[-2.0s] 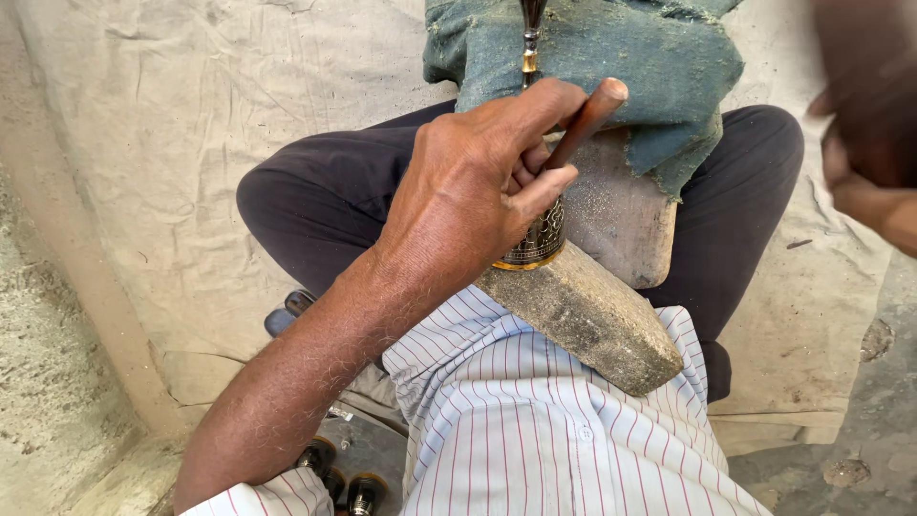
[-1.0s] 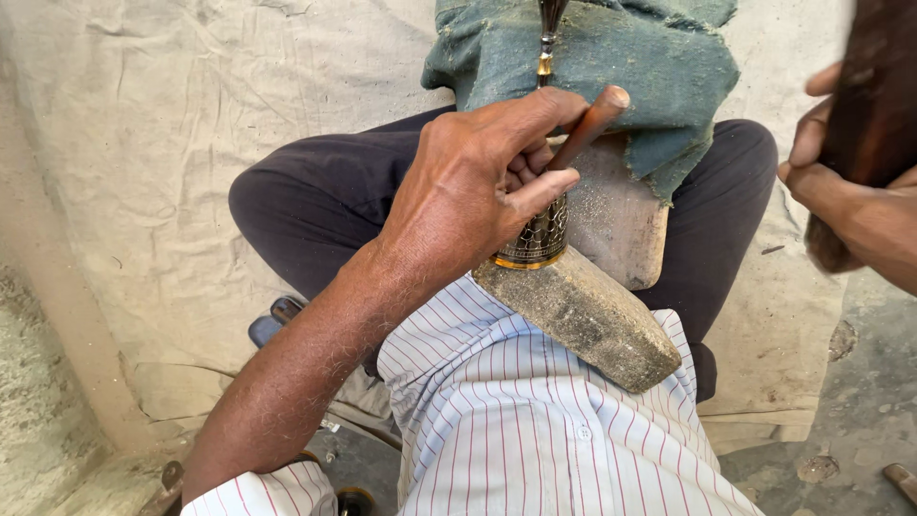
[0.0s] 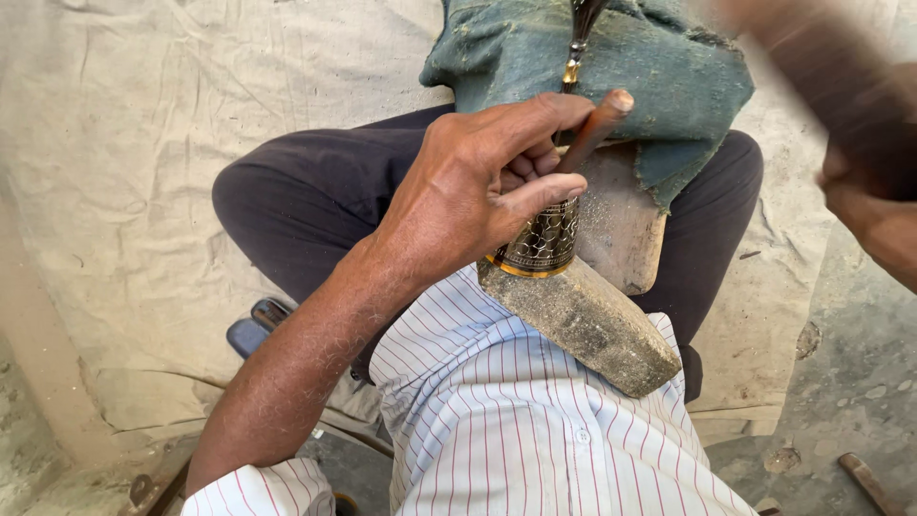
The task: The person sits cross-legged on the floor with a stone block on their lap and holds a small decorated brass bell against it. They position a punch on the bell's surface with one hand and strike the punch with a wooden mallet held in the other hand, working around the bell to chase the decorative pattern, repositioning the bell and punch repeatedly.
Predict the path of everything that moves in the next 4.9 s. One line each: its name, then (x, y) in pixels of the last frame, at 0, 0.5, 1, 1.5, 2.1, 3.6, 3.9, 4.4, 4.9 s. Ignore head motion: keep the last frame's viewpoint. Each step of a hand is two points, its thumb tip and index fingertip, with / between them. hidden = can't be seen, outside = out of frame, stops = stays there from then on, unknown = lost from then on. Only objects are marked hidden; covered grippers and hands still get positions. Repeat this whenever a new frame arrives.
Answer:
black and gold engraved brass bell: (540, 232) (531, 228) (528, 225) (521, 217) (529, 218) (565, 245) (562, 248) (555, 251) (549, 250)
rusty metal punch: (593, 133) (585, 131) (570, 130) (559, 119) (531, 129) (609, 142) (611, 150) (606, 147) (602, 149)
wooden stick mallet: (831, 79) (879, 63) (800, 47) (890, 40) (701, 97) (711, 129) (805, 142) (822, 133) (729, 127)
left hand: (581, 194)/(598, 111) (568, 189)/(579, 113) (558, 189)/(573, 102) (552, 185)/(564, 94) (528, 187)/(531, 101) (593, 189)/(615, 113) (593, 196)/(616, 134) (587, 197)/(613, 129) (584, 196)/(608, 126)
right hand: (823, 164)/(831, 128) (843, 147)/(851, 106) (832, 148)/(846, 88) (827, 141)/(847, 90) (788, 184)/(792, 140) (758, 194)/(760, 155) (760, 196)/(762, 154) (777, 204)/(780, 167) (777, 189)/(787, 166)

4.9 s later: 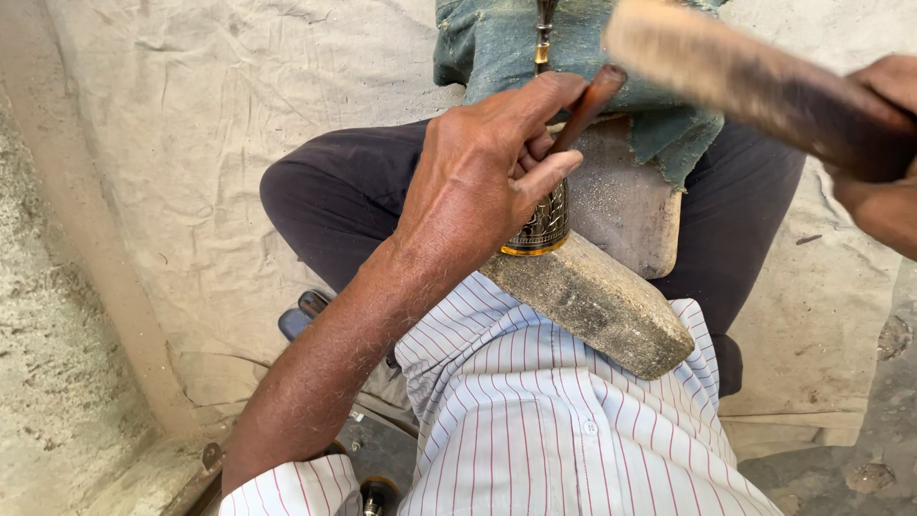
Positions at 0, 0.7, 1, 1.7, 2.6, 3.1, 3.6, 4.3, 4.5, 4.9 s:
black and gold engraved brass bell: (540, 216) (532, 213) (526, 212) (518, 210) (513, 200) (510, 197) (507, 199) (511, 189) (522, 190) (522, 193)
rusty metal punch: (586, 110) (579, 109) (574, 107) (560, 105) (540, 99) (532, 97) (535, 94) (474, 109) (465, 167) (461, 159)
wooden stick mallet: (759, 89) (861, 39) (902, 27) (794, 43) outside outside outside (823, 51) (632, 147) (675, 122)
left hand: (575, 162)/(586, 85) (569, 164)/(578, 81) (565, 164)/(569, 73) (559, 164)/(560, 75) (542, 163)/(538, 79) (534, 161)/(530, 71) (538, 157)/(527, 65) (500, 162)/(486, 89) (482, 196)/(474, 136) (494, 200)/(475, 138)
right hand: (820, 152)/(829, 125) (840, 139)/(829, 103) (841, 129)/(847, 94) (881, 124)/(883, 80) (885, 105)/(905, 108) (871, 100)/(897, 67) (847, 115)/(893, 86) (761, 183)/(802, 118) (635, 254)/(632, 183) (616, 222)/(632, 163)

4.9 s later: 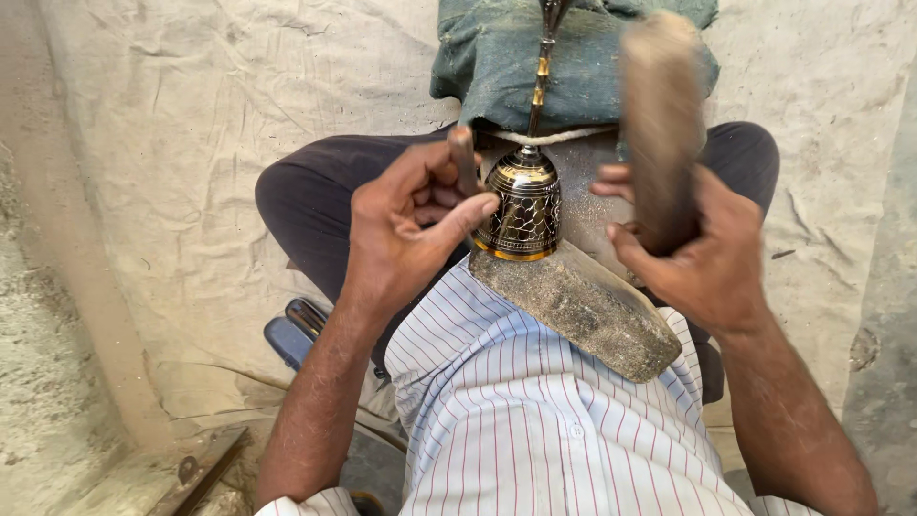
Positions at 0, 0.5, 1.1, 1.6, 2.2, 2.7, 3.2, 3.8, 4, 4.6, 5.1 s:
black and gold engraved brass bell: (521, 198) (539, 216) (542, 221) (538, 216) (533, 217) (528, 213) (522, 214) (516, 213) (514, 210) (514, 212) (507, 210)
rusty metal punch: (464, 163) (563, 113) (571, 119) (570, 113) (568, 113) (568, 111) (574, 113) (566, 112) (565, 109) (562, 112) (553, 110)
wooden stick mallet: (663, 136) (812, 124) (760, 90) (833, 83) (686, 67) (834, 59) (772, 66) (817, 52) outside outside outside
left hand: (494, 203)/(478, 145) (564, 166)/(565, 91) (569, 168)/(575, 98) (565, 169)/(573, 90) (565, 167)/(571, 89) (561, 170)/(573, 82) (561, 166)/(572, 78) (558, 166)/(567, 81) (555, 167)/(567, 78) (555, 172)/(566, 81) (547, 174)/(554, 82)
right hand: (608, 229)/(623, 174) (729, 198)/(752, 167) (767, 159)/(762, 132) (773, 130)/(770, 87) (768, 132)/(762, 90) (781, 136)/(771, 90) (830, 137)/(825, 91) (865, 162)/(863, 136) (875, 166)/(874, 140) (897, 100)/(915, 42) (892, 118)/(907, 86)

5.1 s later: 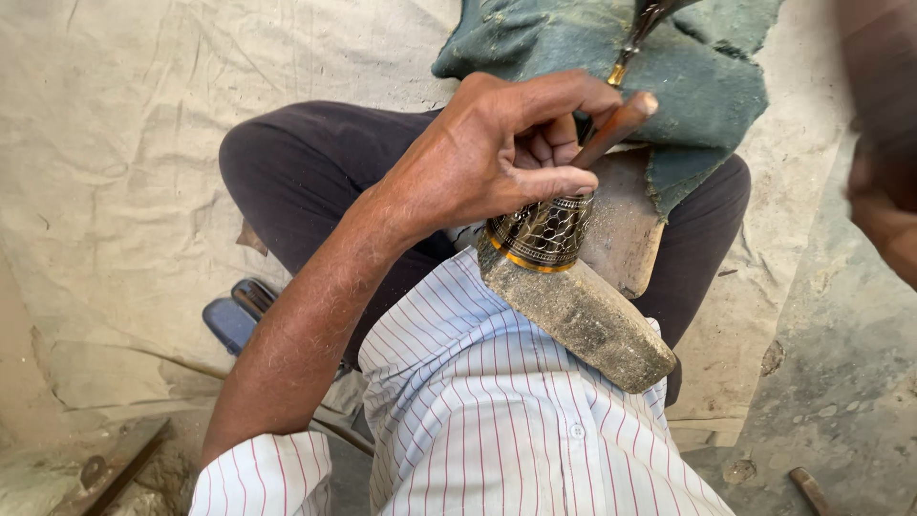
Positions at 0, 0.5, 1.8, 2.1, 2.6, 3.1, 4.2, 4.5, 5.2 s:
black and gold engraved brass bell: (546, 224) (543, 224) (581, 250) (578, 254) (574, 253) stops
rusty metal punch: (612, 132) (601, 134) (634, 154) (630, 151) (626, 149) (624, 151) (627, 141) stops
wooden stick mallet: (881, 83) (761, 113) (755, 153) (704, 141) (757, 160) (756, 157) (767, 135) (818, 209) (834, 171)
left hand: (587, 192)/(626, 107) (574, 189)/(607, 102) (610, 193)/(642, 131) (602, 192)/(635, 132) (598, 193)/(631, 133) (600, 192)/(628, 140) (605, 186)/(633, 125) (611, 184)/(641, 122) (608, 187)/(636, 131)
right hand: (840, 175)/(855, 149) (805, 176)/(819, 153) (759, 210)/(768, 185) (745, 211)/(747, 191) (727, 202)/(731, 195) (715, 194)/(720, 189) (759, 195)/(762, 169) (780, 199)/(792, 176) (786, 188)/(805, 159)

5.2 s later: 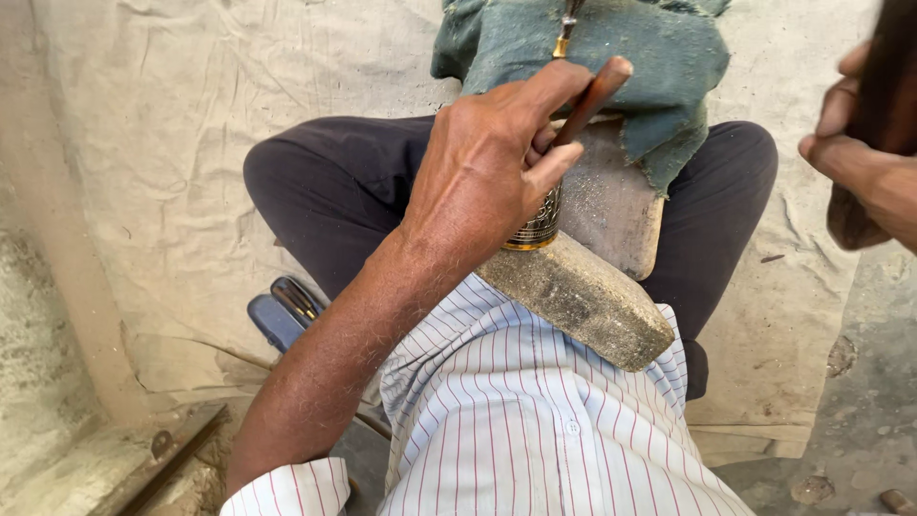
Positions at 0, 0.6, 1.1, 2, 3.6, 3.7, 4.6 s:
black and gold engraved brass bell: (540, 216) (534, 215) (532, 208) (524, 201) stops
rusty metal punch: (590, 102) (589, 100) (585, 102) (577, 95) (564, 90) (561, 87) (571, 107)
wooden stick mallet: (880, 122) (801, 74) (884, 77) outside outside outside (797, 66)
left hand: (576, 152)/(588, 86) (575, 155)/(587, 77) (574, 157)/(586, 73) (567, 154)/(578, 64) (555, 158)/(566, 63) (555, 155)/(565, 60) (553, 160)/(564, 75)
right hand: (823, 148)/(842, 112) (820, 144)/(816, 121) (807, 148)/(817, 104) (865, 155)/(857, 129) (912, 107)/outside unknown

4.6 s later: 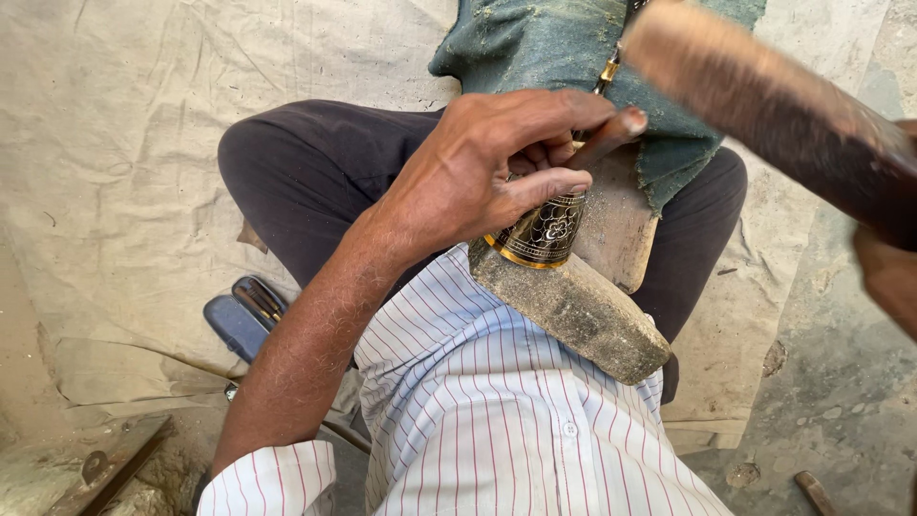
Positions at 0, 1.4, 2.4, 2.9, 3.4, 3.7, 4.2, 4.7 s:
wooden stick mallet: (774, 112) (854, 120) (878, 256) (765, 126) (803, 105) (825, 93) outside (888, 38)
left hand: (577, 185)/(606, 110) (588, 192)/(631, 109) (587, 201)/(629, 116) (579, 203)/(625, 115) (585, 199)/(623, 106) (582, 198)/(616, 106) (581, 196)/(617, 107) (581, 193)/(610, 104)
right hand: (841, 194)/(843, 170) (812, 192)/(814, 182) (828, 182)/(835, 183) (838, 176)/(850, 177) unknown

